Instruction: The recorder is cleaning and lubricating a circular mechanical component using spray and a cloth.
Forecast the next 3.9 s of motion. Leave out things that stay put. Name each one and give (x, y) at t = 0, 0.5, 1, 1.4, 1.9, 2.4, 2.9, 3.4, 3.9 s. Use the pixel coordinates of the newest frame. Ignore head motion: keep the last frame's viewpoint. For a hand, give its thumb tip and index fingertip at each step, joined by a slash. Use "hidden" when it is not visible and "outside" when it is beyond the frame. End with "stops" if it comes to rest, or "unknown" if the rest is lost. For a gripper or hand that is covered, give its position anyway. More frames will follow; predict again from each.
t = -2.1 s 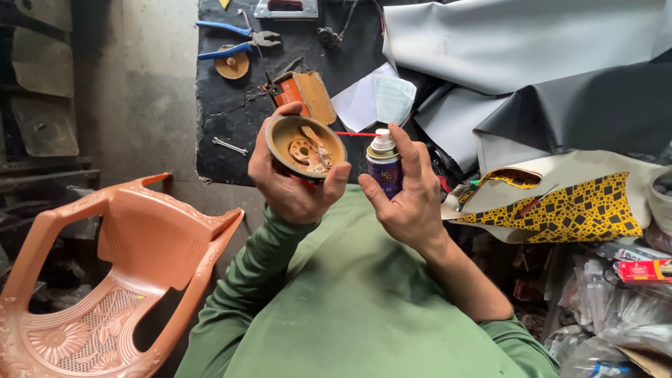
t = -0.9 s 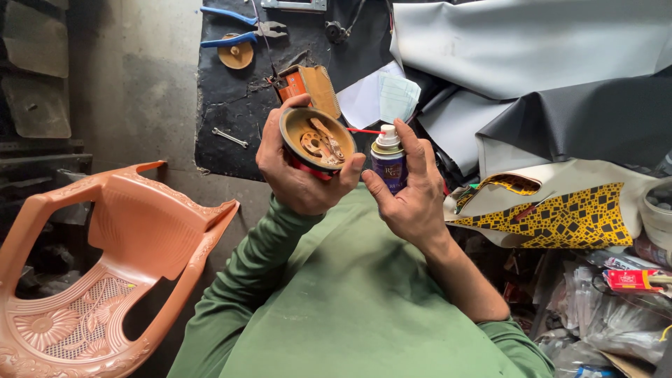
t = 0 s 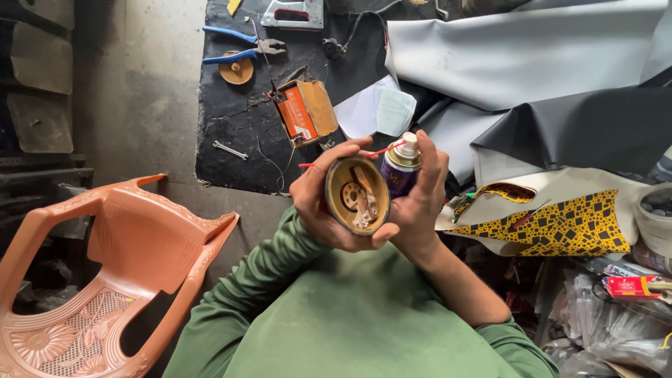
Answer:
round metal horn housing with red back: (357, 195) (367, 191) (374, 192) (370, 198) (357, 224) (375, 224) (378, 234) (407, 208) (373, 181)
purple spray can with red straw: (399, 170) (401, 175) (404, 173) (405, 178) (389, 226) (376, 225) (376, 227) (439, 213) (531, 208)
left hand: (395, 232)/(350, 141) (398, 229)/(372, 147) (403, 233)/(380, 149) (379, 240)/(391, 168) (324, 251)/(369, 246) (350, 243)/(354, 233) (357, 255)/(355, 236) (379, 231)/(433, 219) (368, 222)/(402, 160)
right hand: (357, 184)/(422, 134) (366, 186)/(423, 146) (372, 184)/(417, 148) (384, 191)/(425, 148) (418, 239)/(424, 207) (414, 231)/(413, 230) (410, 238)/(409, 239) (441, 224)/(429, 190) (581, 198)/(575, 181)

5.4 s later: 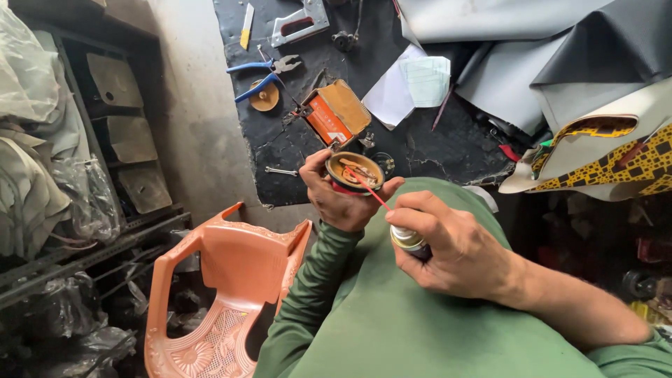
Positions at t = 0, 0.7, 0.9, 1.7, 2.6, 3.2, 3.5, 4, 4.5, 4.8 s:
purple spray can with red straw: (412, 239) (413, 237) (415, 242) (414, 246) (447, 256) (463, 259) (451, 257) (456, 258) (472, 248) (451, 244)
left hand: (400, 184)/(326, 151) (401, 182)/(326, 150) (400, 182)/(326, 151) (400, 185)/(327, 152) (399, 193)/(334, 152) (398, 193)/(330, 151) (400, 192)/(333, 154) (400, 194)/(333, 153) (384, 176)/(322, 146) (397, 183)/(337, 146)
right hand: (395, 247)/(395, 211) (394, 241)/(398, 207) (396, 245)/(400, 211) (397, 251)/(398, 216) (419, 257)/(437, 221) (430, 259)/(454, 225) (423, 258)/(443, 223) (427, 261)/(448, 227) (436, 249)/(469, 217) (422, 246)/(440, 210)

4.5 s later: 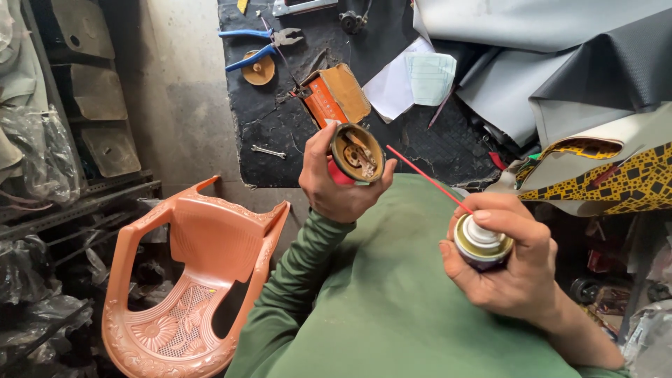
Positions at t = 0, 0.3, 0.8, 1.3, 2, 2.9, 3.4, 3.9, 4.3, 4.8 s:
round metal horn housing with red back: (356, 153) (367, 161) (370, 162) (370, 162) (367, 154) (363, 140) (364, 154) (367, 145) (363, 144) (360, 144)
purple spray can with red straw: (483, 245) (461, 239) (443, 239) (441, 237) (625, 267) (632, 261) (534, 194) (544, 203) (482, 247) (496, 266)
left hand: (391, 162)/(331, 123) (405, 170)/(347, 125) (409, 172)/(350, 128) (410, 173)/(349, 128) (404, 175)/(348, 119) (402, 156)/(341, 106) (403, 177)/(345, 119) (400, 169)/(350, 111) (400, 161)/(341, 111) (399, 161)/(337, 112)
right hand: (442, 242)/(487, 214) (427, 238)/(457, 203) (416, 237)/(438, 204) (413, 234)/(435, 202) (465, 237)/(508, 200) (466, 253)/(506, 204) (560, 156)/(553, 125) (561, 163)/(566, 139) (456, 232)/(493, 194) (471, 252)/(508, 211)

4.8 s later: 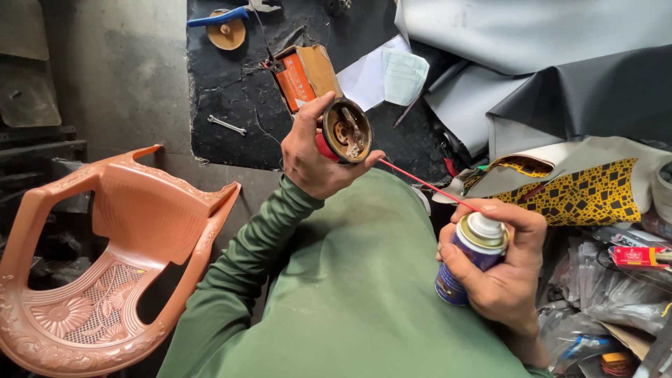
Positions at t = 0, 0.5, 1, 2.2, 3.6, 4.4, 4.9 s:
round metal horn housing with red back: (345, 131) (346, 130) (347, 130) (347, 131) (380, 164) (354, 158) (329, 148)
purple spray can with red straw: (469, 260) (471, 261) (488, 262) (488, 254) (511, 200) (439, 144) (428, 134)
left hand: (380, 155)/(329, 93) (381, 160)/(330, 93) (379, 160)/(332, 92) (372, 155)/(340, 96) (406, 194)/(377, 127) (388, 190)/(345, 121) (366, 173)/(313, 115)
right hand: (444, 247)/(487, 210) (442, 251)/(492, 214) (457, 251)/(508, 216) (448, 248)/(492, 216) (502, 187)/(556, 176) (427, 143)/(452, 130) (417, 135)/(440, 122)

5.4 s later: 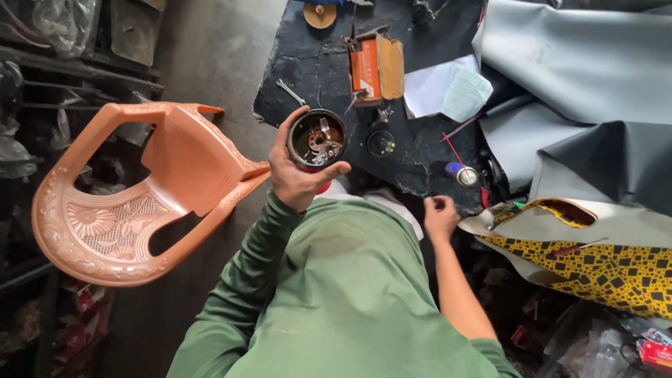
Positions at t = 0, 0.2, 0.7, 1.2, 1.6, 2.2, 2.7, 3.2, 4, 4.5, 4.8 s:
round metal horn housing with red back: (317, 140) (273, 101) outside outside outside outside outside outside outside outside outside
rusty round metal disc: (319, 13) (319, 13) (319, 13) (319, 13) outside (272, 13) (219, 4) outside outside (192, 1) (190, 1)
left hand: (349, 168)/(309, 107) (300, 134)/(266, 68) outside outside outside outside outside outside outside outside outside
right hand: (428, 197)/(439, 198) (357, 177)/(361, 173) outside outside outside (240, 2)/outside (172, 0)/outside outside outside stops

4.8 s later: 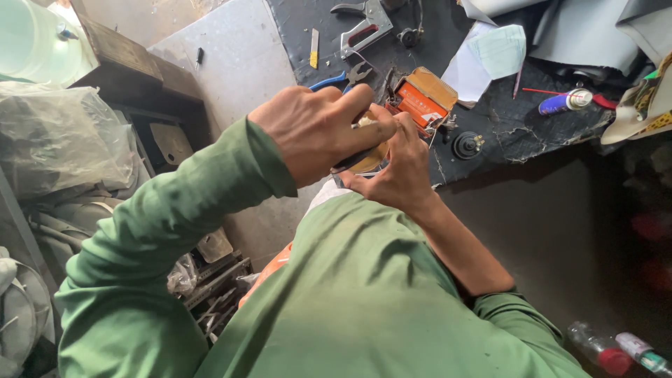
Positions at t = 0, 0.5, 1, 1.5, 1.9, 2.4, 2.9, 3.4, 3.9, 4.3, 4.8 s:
round metal horn housing with red back: (352, 156) (353, 158) (356, 151) (351, 144) (346, 144) (345, 141) (335, 139) (278, 85) (284, 112) (307, 125) (298, 112)
rusty round metal disc: (366, 156) (366, 160) (364, 158) (362, 155) (361, 153) (362, 147) (351, 142) (345, 130) (355, 135) (312, 84) hidden
left hand: (347, 142)/(379, 124) (350, 146)/(391, 125) (355, 141)/(386, 115) (351, 139)/(389, 108) (344, 146)/(384, 104) (347, 142)/(373, 93) (337, 128)/(364, 88) (272, 136)/(294, 52) (257, 152)/(307, 87) (268, 146)/(312, 81) (271, 141)/(304, 72)
right hand: (339, 171)/(369, 110) (341, 172)/(371, 111) (339, 171)/(370, 108) (337, 171)/(372, 110) (338, 172)/(372, 123) (342, 176)/(375, 111) (328, 168)/(368, 111) (335, 145)/(371, 123) (355, 156)/(387, 143) (340, 153)/(345, 135) (309, 139)/(323, 113)

